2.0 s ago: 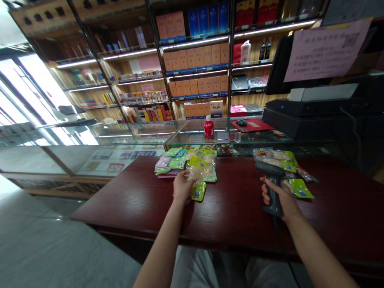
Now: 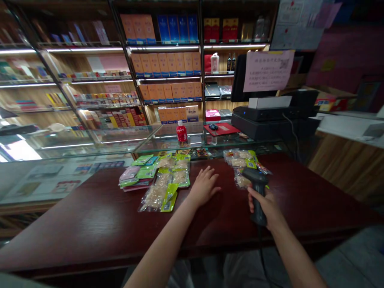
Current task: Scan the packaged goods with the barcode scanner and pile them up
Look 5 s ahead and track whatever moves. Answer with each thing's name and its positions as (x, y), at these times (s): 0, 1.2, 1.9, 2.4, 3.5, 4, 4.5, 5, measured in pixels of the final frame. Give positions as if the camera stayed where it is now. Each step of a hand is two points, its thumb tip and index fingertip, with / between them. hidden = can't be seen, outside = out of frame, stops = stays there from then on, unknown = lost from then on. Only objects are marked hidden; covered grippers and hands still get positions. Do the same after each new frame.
clear snack pouch with lime-green top: (246, 182) (203, 166) (197, 164) (198, 166) (163, 187) (167, 186) stops
left hand: (219, 189)/(220, 177) (204, 176)/(200, 171) (200, 174)/(195, 172) (201, 174)/(196, 172) (151, 184)/(149, 180) (169, 199)/(169, 186) (168, 192)/(168, 184) (177, 186)/(176, 176)
right hand: (246, 188)/(249, 187) (230, 173)/(230, 171) (225, 178)/(225, 178) (227, 177)/(226, 178) (230, 178)/(229, 177) (229, 178)/(229, 177) (230, 179)/(229, 178) (225, 179)/(227, 181)

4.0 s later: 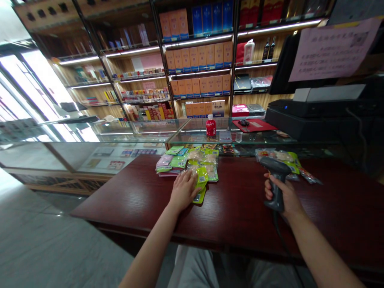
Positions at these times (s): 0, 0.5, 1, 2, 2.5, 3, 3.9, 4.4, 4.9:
clear snack pouch with lime-green top: (289, 166) (289, 166) (289, 166) (289, 166) (282, 162) (248, 154) (235, 155) (235, 156) (215, 145)
left hand: (199, 187)/(199, 175) (198, 180)/(197, 173) (208, 176)/(206, 167) (273, 162)/(269, 158) (274, 170)/(268, 157) (246, 166)/(242, 162) (236, 165)/(233, 163) (237, 167)/(233, 163) (213, 156)/(207, 154)
right hand: (269, 177)/(267, 176) (269, 177)/(267, 176) (263, 177)/(263, 179) (315, 185)/(310, 185) (315, 185)/(310, 185) (293, 174)/(290, 174) (276, 176)/(273, 176) (276, 176)/(271, 176) (275, 179)/(270, 179)

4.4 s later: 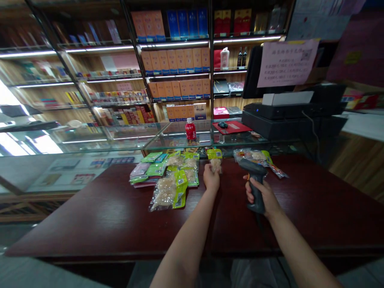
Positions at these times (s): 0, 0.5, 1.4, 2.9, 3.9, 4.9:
clear snack pouch with lime-green top: (215, 160) (193, 151) (179, 175) (171, 175) stops
clear snack pouch with lime-green top: (260, 156) (260, 156) (260, 156) (260, 154) (221, 158) (215, 162)
left hand: (217, 170)/(213, 167) (191, 163)/(185, 161) (176, 183)/(177, 173) (257, 154)/(256, 151) (223, 168)/(219, 166) (217, 172)/(214, 169)
right hand: (249, 178)/(245, 178) (249, 181)/(245, 181) (248, 182)/(245, 181) (283, 174)/(281, 175) (266, 177)/(262, 176) (253, 183)/(250, 182)

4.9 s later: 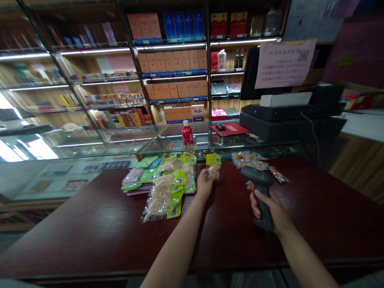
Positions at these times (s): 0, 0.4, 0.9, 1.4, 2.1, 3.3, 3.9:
clear snack pouch with lime-green top: (213, 166) (209, 166) (182, 163) (180, 165) (182, 165) stops
small clear packet with orange snack: (250, 185) hidden hidden hidden hidden (256, 176) (230, 175)
left hand: (215, 177)/(212, 174) (209, 176)/(207, 172) (181, 168)/(178, 166) (180, 166)/(173, 164) (184, 169)/(186, 167) (259, 177)/(251, 175) (228, 182)/(227, 178)
right hand: (253, 190)/(250, 189) (252, 190)/(249, 189) (251, 191)/(249, 190) (252, 191)/(249, 190) (251, 190)/(248, 189) (278, 183)/(278, 183) (278, 186)/(276, 183)

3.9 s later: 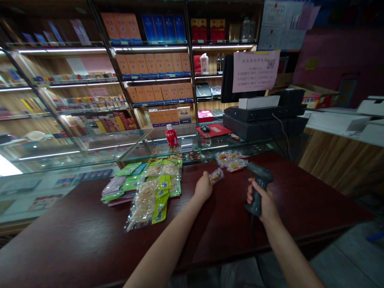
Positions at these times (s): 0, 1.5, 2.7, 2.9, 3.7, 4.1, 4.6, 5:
small clear packet with orange snack: (216, 175) (187, 174) (187, 179) (189, 179) (188, 181) (189, 181) (190, 180) (193, 180)
left hand: (212, 183)/(211, 179) (192, 180)/(188, 180) (194, 178)/(189, 177) (196, 177)/(193, 176) (196, 177)/(190, 174) (196, 178)/(191, 173) (196, 179)/(193, 172) (200, 181)/(198, 175)
right hand: (251, 182)/(251, 180) (219, 190)/(218, 189) (220, 189)/(218, 188) (219, 191)/(216, 188) (216, 192)/(214, 189) stops

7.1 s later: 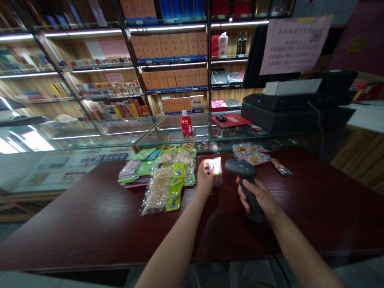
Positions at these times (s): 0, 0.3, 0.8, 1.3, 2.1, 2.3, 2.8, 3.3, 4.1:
small clear packet with orange snack: (214, 170) (214, 170) (207, 169) (206, 170) (207, 169) (206, 169) (206, 168) (205, 166) (202, 162)
left hand: (217, 171)/(214, 164) (217, 171)/(213, 164) (210, 169)/(206, 163) (210, 168)/(205, 162) (208, 166)/(205, 165) (212, 171)/(206, 164) (211, 175)/(205, 163) (208, 176)/(214, 178) (215, 174)/(220, 173)
right hand: (241, 180)/(239, 182) (242, 180)/(238, 183) (241, 181)/(238, 183) (242, 180)/(236, 180) (249, 175)/(242, 176) (250, 174)/(244, 175) (251, 175)/(244, 175) (251, 174)/(245, 175) (273, 167)/(270, 168)

